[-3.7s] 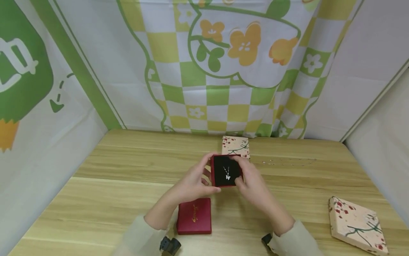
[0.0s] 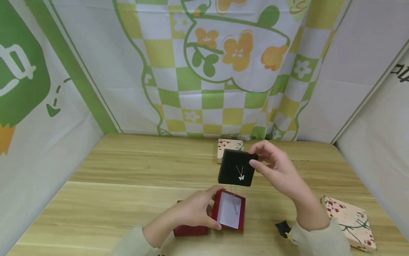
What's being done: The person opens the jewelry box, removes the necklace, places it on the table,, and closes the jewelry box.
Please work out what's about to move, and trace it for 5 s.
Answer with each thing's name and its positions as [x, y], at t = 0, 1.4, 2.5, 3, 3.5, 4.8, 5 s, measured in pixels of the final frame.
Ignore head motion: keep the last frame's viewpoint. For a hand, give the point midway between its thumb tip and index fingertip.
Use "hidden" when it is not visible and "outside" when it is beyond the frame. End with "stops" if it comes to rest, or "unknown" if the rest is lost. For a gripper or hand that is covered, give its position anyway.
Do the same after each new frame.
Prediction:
red jewelry box base: [229, 210] [231, 241] stops
black foam insert: [236, 168] [230, 183] [225, 198] [223, 199] [219, 194] [215, 188] [215, 188]
silver butterfly pendant necklace: [240, 176] [234, 190] [229, 205] [226, 205] [223, 200] [221, 190] [221, 187]
left hand: [218, 204] [213, 241] [208, 189] [210, 186] [208, 183] [205, 176] [204, 176]
right hand: [244, 157] [234, 170] [228, 184] [226, 184] [219, 199] [218, 189] [219, 188]

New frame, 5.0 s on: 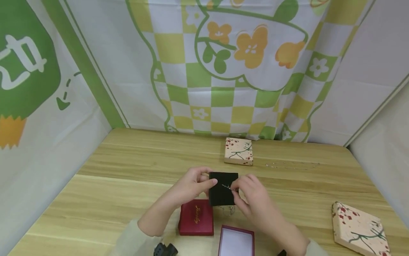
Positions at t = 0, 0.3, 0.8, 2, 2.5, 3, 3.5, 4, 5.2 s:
black foam insert: [223, 188] [224, 190] [224, 192] [223, 193] [222, 193] [218, 191] [217, 189] [213, 189] [207, 188]
silver butterfly pendant necklace: [229, 188] [229, 187] [229, 186] [230, 181] [233, 176] [236, 174] [237, 172] [235, 171] [240, 165]
left hand: [212, 176] [212, 176] [213, 178] [211, 179] [210, 179] [206, 178] [205, 177] [201, 177] [196, 176]
right hand: [227, 189] [227, 186] [227, 183] [231, 174] [236, 165] [244, 159] [248, 158] [248, 158] [266, 150]

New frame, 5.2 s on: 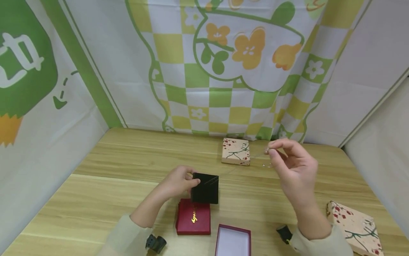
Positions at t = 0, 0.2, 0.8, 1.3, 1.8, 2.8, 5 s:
silver butterfly pendant necklace: [238, 165] [243, 164] [278, 163] [274, 169] [281, 179] [304, 188] [309, 191]
right hand: [263, 150] [267, 149] [272, 148] [268, 150] [285, 154] [317, 164] [331, 177]

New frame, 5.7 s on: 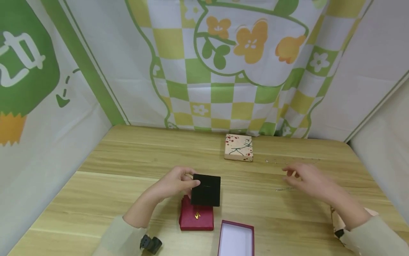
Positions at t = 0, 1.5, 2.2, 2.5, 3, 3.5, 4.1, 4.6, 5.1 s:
red jewelry box base: [236, 240] [236, 240] [237, 229] [236, 213] [233, 201] [232, 195] [229, 193] stops
black foam insert: [206, 190] [208, 191] [207, 190] [212, 187] [215, 187] [221, 188] [222, 190] stops
left hand: [194, 178] [196, 178] [196, 177] [200, 175] [204, 176] [208, 175] [211, 177] [212, 178] [215, 178]
right hand: [275, 173] [230, 236] [234, 226] [235, 210] [232, 198] [230, 192] [227, 190] stops

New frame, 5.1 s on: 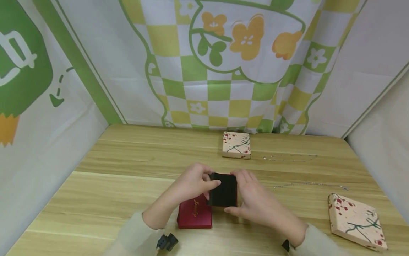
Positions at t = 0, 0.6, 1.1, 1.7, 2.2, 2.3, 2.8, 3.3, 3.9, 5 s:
red jewelry box base: [224, 191] [226, 186] [227, 182] [226, 183] [226, 185] [226, 185] [224, 185] [221, 185] [220, 185] [218, 176]
black foam insert: [223, 189] [225, 184] [227, 181] [226, 182] [226, 184] [226, 184] [224, 184] [221, 185] [220, 185] [218, 176]
left hand: [212, 177] [209, 169] [211, 177] [210, 177] [213, 167] [213, 166] [215, 171] [216, 172] [216, 171] [202, 175]
right hand: [222, 189] [225, 184] [227, 182] [226, 182] [226, 183] [226, 183] [224, 184] [222, 184] [220, 183] [218, 173]

